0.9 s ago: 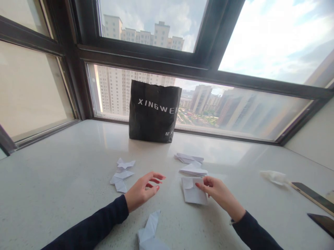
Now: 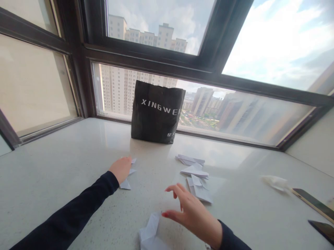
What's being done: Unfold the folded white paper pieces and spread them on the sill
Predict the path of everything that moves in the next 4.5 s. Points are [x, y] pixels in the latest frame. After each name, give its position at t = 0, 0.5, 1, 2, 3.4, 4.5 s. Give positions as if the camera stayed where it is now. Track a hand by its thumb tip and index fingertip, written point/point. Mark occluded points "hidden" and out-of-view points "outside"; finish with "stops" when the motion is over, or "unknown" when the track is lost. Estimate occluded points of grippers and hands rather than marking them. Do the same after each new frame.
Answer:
butterfly-shaped white paper: [151, 235] [153, 192] [161, 179] [159, 185] [149, 168] [158, 175]
butterfly-shaped white paper: [127, 178] [145, 164] [137, 199] [142, 219] [147, 226] [163, 179]
left hand: [129, 166]/[133, 166] [146, 158]/[148, 155] [152, 176]/[152, 169] [156, 178]/[158, 178] [147, 168]/[144, 168] [156, 177]/[153, 171]
right hand: [168, 210]/[169, 195] [154, 187]/[160, 189] [164, 180]/[166, 183] [163, 181]/[163, 187] [142, 243]/[145, 222] [165, 180]/[164, 181]

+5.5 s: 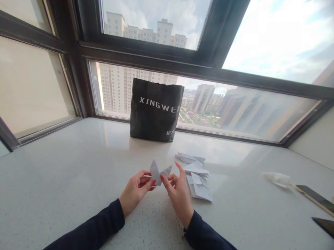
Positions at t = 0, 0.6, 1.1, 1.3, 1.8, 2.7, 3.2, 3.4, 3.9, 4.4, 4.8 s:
butterfly-shaped white paper: [159, 174] [153, 184] [173, 227] [203, 223] [206, 214] [208, 210] stops
butterfly-shaped white paper: [161, 176] [157, 185] [175, 229] [205, 226] [208, 217] [210, 216] hidden hidden hidden hidden hidden
left hand: [158, 183]/[157, 179] [153, 178]/[154, 174] [148, 170]/[156, 178] [160, 183]/[160, 191] [160, 191]/[161, 199] [160, 199]/[168, 201] [161, 199]/[169, 201] [160, 198]/[168, 201] [158, 194]/[165, 194] [155, 195]/[165, 193] [155, 195]/[165, 193]
right hand: [164, 176]/[170, 166] [155, 188]/[157, 193] [180, 228]/[179, 232] [204, 227]/[209, 233] [208, 214]/[216, 206] [142, 216]/[136, 201] [143, 213]/[139, 200] [143, 213]/[137, 200] [141, 211]/[137, 199] [140, 210]/[140, 199] [140, 209]/[142, 198]

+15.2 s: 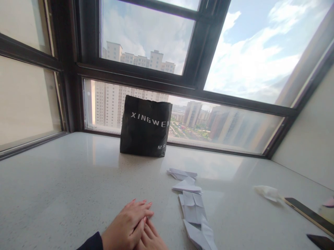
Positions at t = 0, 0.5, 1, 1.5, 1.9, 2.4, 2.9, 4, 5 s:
square folded white paper: [193, 208] [193, 208] [193, 208] [193, 208] [193, 208] [193, 208] [193, 208] [193, 208] [156, 218]
butterfly-shaped white paper: [200, 235] [200, 235] [200, 235] [200, 235] [200, 235] [200, 235] [200, 235] [200, 235] [168, 243]
triangular folded white paper: [187, 185] [187, 185] [187, 185] [187, 185] [187, 185] [187, 185] [187, 185] [187, 185] [149, 187]
narrow folded white paper: [178, 175] [178, 175] [178, 175] [178, 175] [178, 175] [178, 175] [178, 175] [178, 175] [169, 180]
left hand: [143, 222]/[154, 218] [142, 222]/[154, 219] [143, 223]/[155, 219] [142, 222]/[154, 218] [142, 222]/[154, 218] [143, 221]/[154, 217] [142, 222]/[155, 218] [142, 205]/[148, 199] unknown
right hand: [123, 243]/[124, 227] [123, 243]/[125, 227] [124, 244]/[126, 227] [124, 244]/[125, 227] [123, 244]/[124, 227] [123, 242]/[124, 227] [124, 242]/[123, 228] [124, 247]/[125, 236] [152, 189]/[155, 180]

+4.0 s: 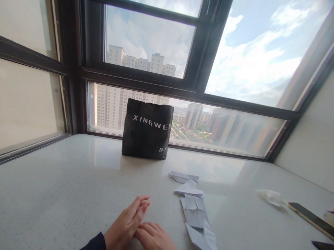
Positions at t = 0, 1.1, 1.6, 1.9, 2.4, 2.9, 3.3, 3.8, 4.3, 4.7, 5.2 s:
square folded white paper: [195, 211] [158, 221] [160, 219] [157, 224] [160, 222] [162, 210] [162, 210] [162, 220] [158, 218] [161, 220] [163, 208]
butterfly-shaped white paper: [202, 237] [170, 246] outside stops
triangular folded white paper: [189, 188] [151, 189] [155, 192] [138, 201] [134, 199] [131, 198] [137, 199] [137, 205] [138, 199] [141, 206] [139, 199]
narrow folded white paper: [180, 178] [170, 182] [173, 183] [156, 200] [155, 193] [155, 193] [155, 193] [155, 193] [155, 193] [155, 193] [147, 189]
right hand: [127, 249]/[127, 239] [154, 191]/[156, 183] [173, 190]/[173, 181] [158, 213]/[161, 191] [166, 213]/[162, 189] [172, 206]/[167, 194] [165, 206]/[163, 188] [168, 202]/[164, 204] [155, 220]/[159, 192] [161, 220]/[157, 197] [172, 203]/[166, 190]

